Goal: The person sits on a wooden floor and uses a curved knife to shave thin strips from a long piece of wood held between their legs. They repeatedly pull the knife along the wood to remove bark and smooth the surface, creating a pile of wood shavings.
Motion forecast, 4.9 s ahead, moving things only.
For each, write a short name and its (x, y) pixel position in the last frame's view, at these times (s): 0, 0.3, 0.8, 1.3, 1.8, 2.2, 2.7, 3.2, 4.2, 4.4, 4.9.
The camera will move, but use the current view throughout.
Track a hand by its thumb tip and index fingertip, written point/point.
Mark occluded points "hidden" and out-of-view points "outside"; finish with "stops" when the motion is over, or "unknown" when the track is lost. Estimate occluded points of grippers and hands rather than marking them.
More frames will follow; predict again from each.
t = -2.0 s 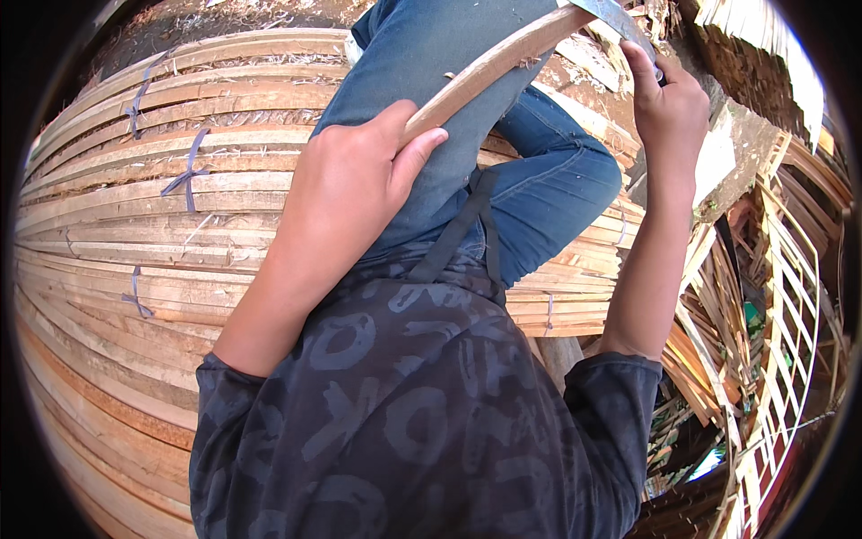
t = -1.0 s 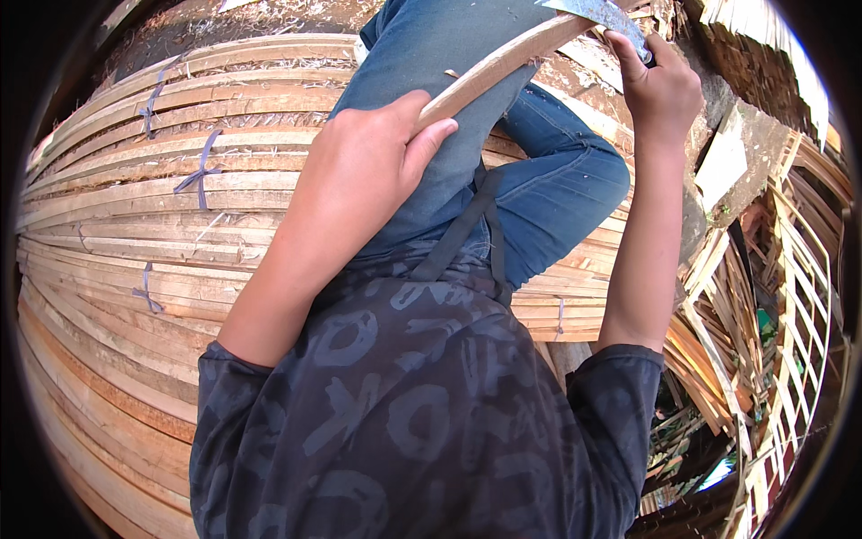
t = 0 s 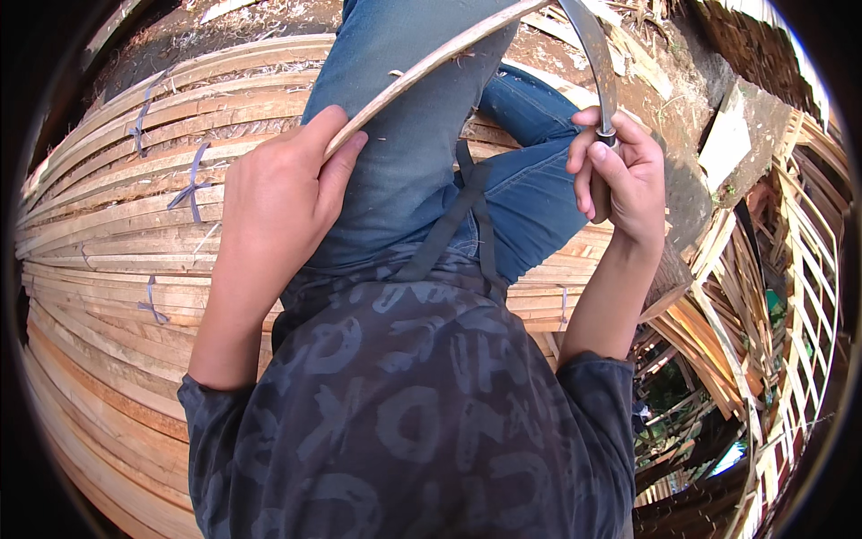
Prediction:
long wooden slat: (411, 75) (419, 77) (423, 76) (423, 71) (421, 71) (427, 70) (425, 76) (422, 76) stops
curved knife: (603, 78) (599, 73) (552, 88) (555, 70) (597, 61) (719, 107) (676, 66) (587, 55) (591, 59) (696, 94) (632, 56)
left hand: (360, 139)/(333, 147) (368, 140)/(342, 147) (372, 135)/(346, 145) (375, 130)/(346, 141) (375, 131)/(348, 138) (372, 131)/(346, 140) (378, 132)/(350, 140) (379, 129)/(354, 136) (379, 128)/(359, 128) (373, 131)/(359, 123) (379, 127)/(352, 134)
right hand: (588, 142)/(572, 114) (586, 115)/(583, 94) (560, 154)/(543, 113) (572, 140)/(552, 100) (602, 122)/(592, 86) (697, 138)/(685, 104) (648, 109)/(635, 72) (579, 111)/(562, 77) (602, 103)/(594, 77) (667, 109)/(665, 93) (629, 86)/(608, 58)

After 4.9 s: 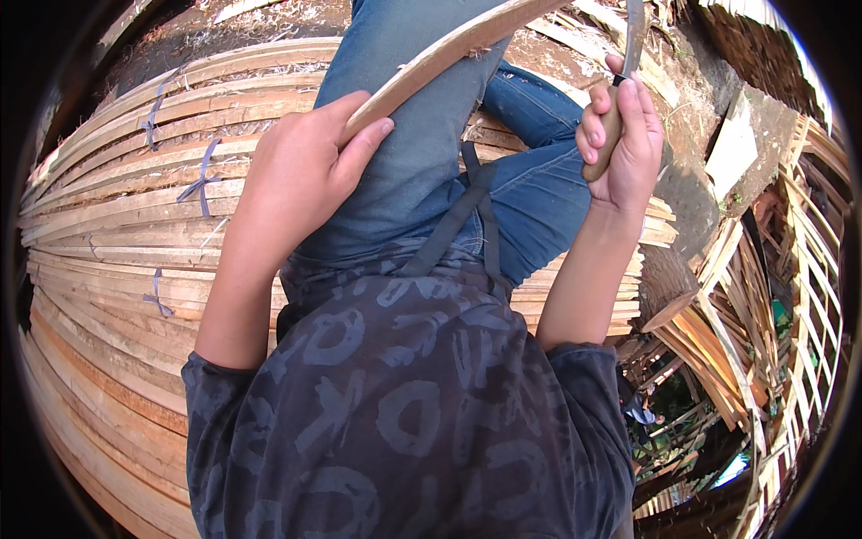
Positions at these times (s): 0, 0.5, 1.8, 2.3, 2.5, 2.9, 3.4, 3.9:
long wooden slat: (423, 70) (412, 70) (447, 85) (430, 80) (419, 91) (422, 105) (433, 96) (435, 98)
curved knife: (632, 54) (573, 52) (608, 102) (545, 108) (460, 97) (480, 92) (547, 56) (568, 57)
left hand: (386, 121)/(360, 128) (389, 120)/(371, 121) (386, 137)/(356, 139) (383, 145)/(346, 180) (396, 139)/(354, 179) (408, 145)/(379, 178) (412, 142)/(376, 178) (417, 144)/(377, 178)
right hand: (629, 83)/(609, 57) (569, 88)/(551, 61) (589, 135)/(582, 121) (518, 158)/(504, 168) (447, 139)/(461, 162) (460, 117)/(515, 141) (522, 81)/(557, 115) (542, 72)/(578, 99)

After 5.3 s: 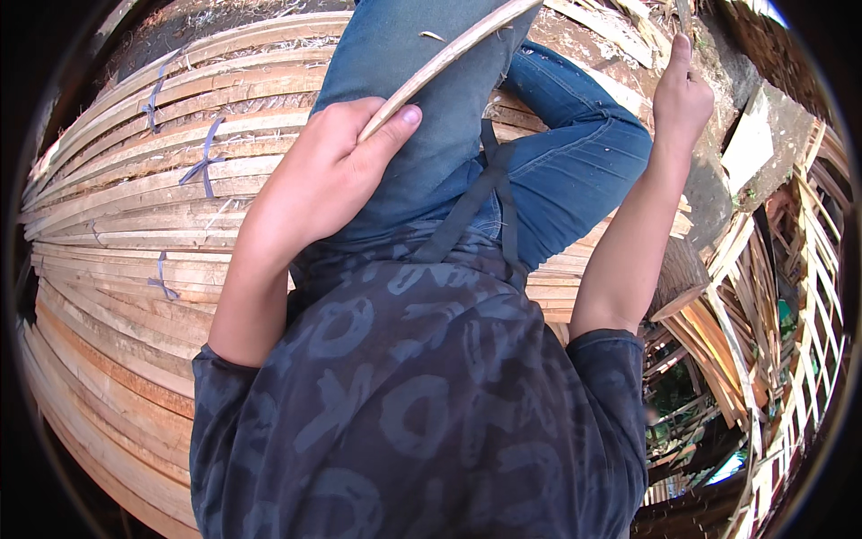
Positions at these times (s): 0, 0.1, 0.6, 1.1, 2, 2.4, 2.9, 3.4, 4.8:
long wooden slat: (434, 66) (430, 65) (443, 79) (449, 69) (457, 57) (445, 55) (451, 51) (414, 49) (410, 47)
curved knife: (684, 19) (696, 40) (604, 81) (628, 72) (672, 68) (761, 137) (657, 43) (734, 198) (630, 205)
left hand: (415, 114)/(373, 154) (413, 109)/(371, 150) (402, 137)/(349, 148) (367, 152)/(307, 156) (387, 120)/(322, 127) (377, 119)/(312, 132) (387, 110)/(320, 126) (363, 104)/(319, 97) (376, 91)/(319, 111)
right hand: (676, 36)/(664, 87) (679, 50)/(666, 98) (592, 98)/(573, 126) (620, 92)/(626, 132) (655, 77)/(685, 111) (750, 155)/(734, 182) (635, 54)/(670, 83) (725, 182)/(723, 188) (660, 343)/(577, 320)

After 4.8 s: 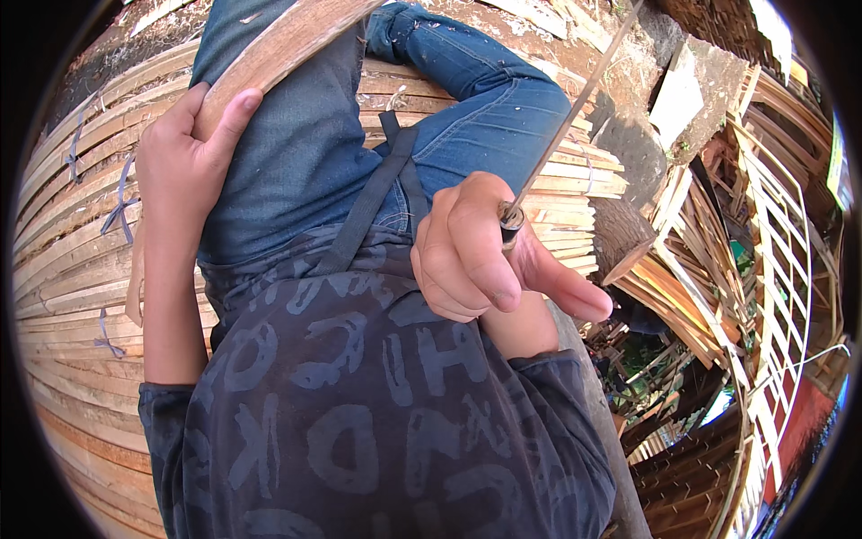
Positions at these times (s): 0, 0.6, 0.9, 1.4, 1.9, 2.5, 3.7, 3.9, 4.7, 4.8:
long wooden slat: (290, 40) (297, 39) (294, 37) (290, 38) (282, 43) (287, 36) (291, 37) (302, 25) outside outside
curved knife: (545, 155) (545, 148) (552, 153) (554, 163) (521, 143) (487, 87) (516, 24) (520, 18) (433, 23) (439, 18)
left hand: (255, 92)/(207, 126) (269, 80)/(211, 121) (267, 78)/(209, 121) (267, 76)/(215, 118) (266, 77)/(219, 111) (262, 81)/(216, 107) (272, 73)/(219, 112) (273, 63)/(218, 104) (274, 65)/(227, 100) (271, 69)/(225, 105)
right hand: (616, 312)/(502, 305) (551, 280)/(513, 260) (557, 277)/(528, 253) (550, 272)/(517, 266) (487, 240)/(470, 237) (430, 132)/(424, 131) (509, 70)/(532, 54) (515, 64)/(540, 53) (448, 81)/(474, 51) (450, 81)/(476, 51)

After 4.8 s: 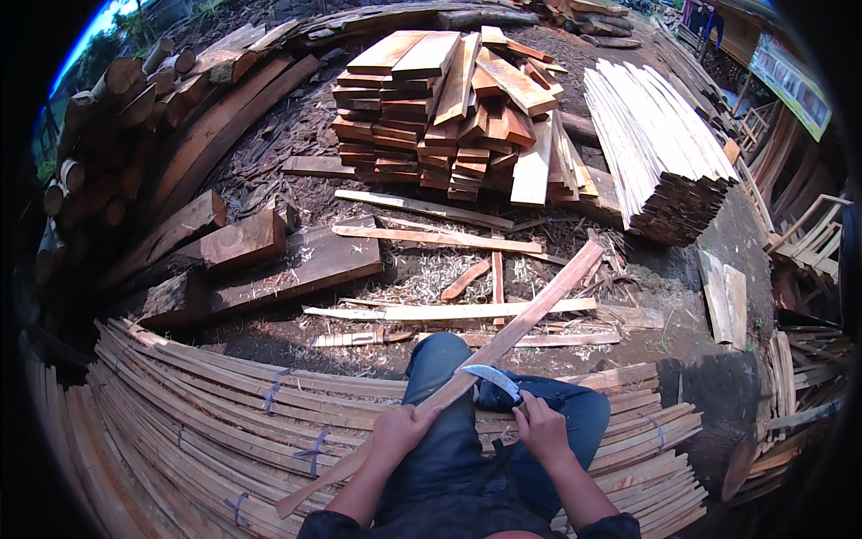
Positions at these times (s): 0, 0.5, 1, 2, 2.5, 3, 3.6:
long wooden slat: (473, 368) (468, 382) (461, 401) (474, 391) (467, 390) (472, 381) (472, 384)
curved knife: (505, 384) (517, 377) (550, 371) (538, 371) (617, 336) (556, 354) (591, 318)
left hand: (438, 411)/(411, 424) (438, 418)/(408, 429) (450, 419)/(413, 433) (440, 419)/(402, 433) stops
right hand: (517, 412)/(524, 394) (536, 400)/(544, 383) (563, 390)/(570, 372) (551, 396)/(551, 373) (626, 362)/(632, 350) (565, 383)/(569, 362) (596, 347)/(600, 332)

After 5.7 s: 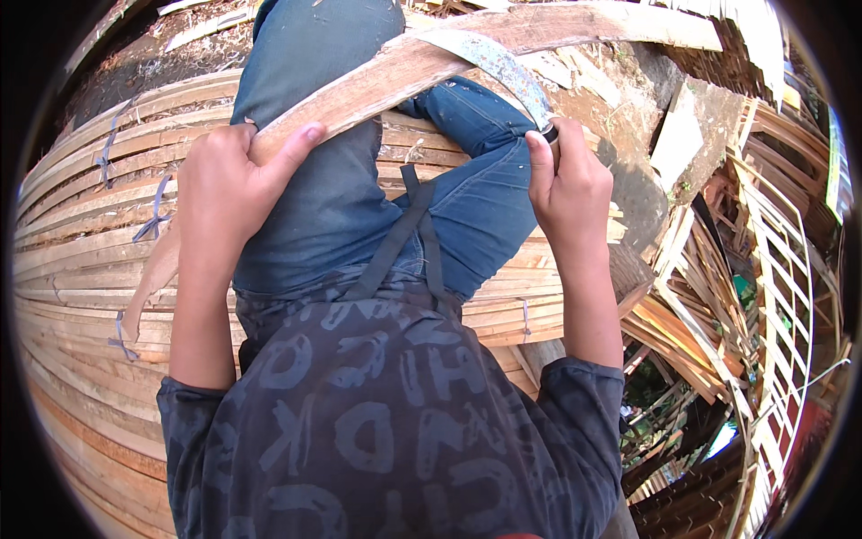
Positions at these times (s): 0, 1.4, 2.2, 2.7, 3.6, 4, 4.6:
long wooden slat: (377, 85) (381, 85) (386, 88) (394, 89) (398, 83) (384, 82) (387, 86)
curved knife: (531, 94) (570, 80) (607, 88) (609, 90) (628, 95) (560, 95) (611, 94)
left hand: (315, 127)/(239, 174) (320, 128)/(241, 174) (325, 127)/(244, 172) (338, 126)/(249, 171) (336, 118)/(254, 164) (325, 117)/(246, 164) (333, 118)/(250, 166)
right hand: (529, 135)/(549, 129) (561, 121)/(582, 135) (595, 119)/(606, 141) (608, 112)/(619, 128) (618, 121)/(625, 141) (551, 126)/(576, 146) (598, 122)/(612, 145)

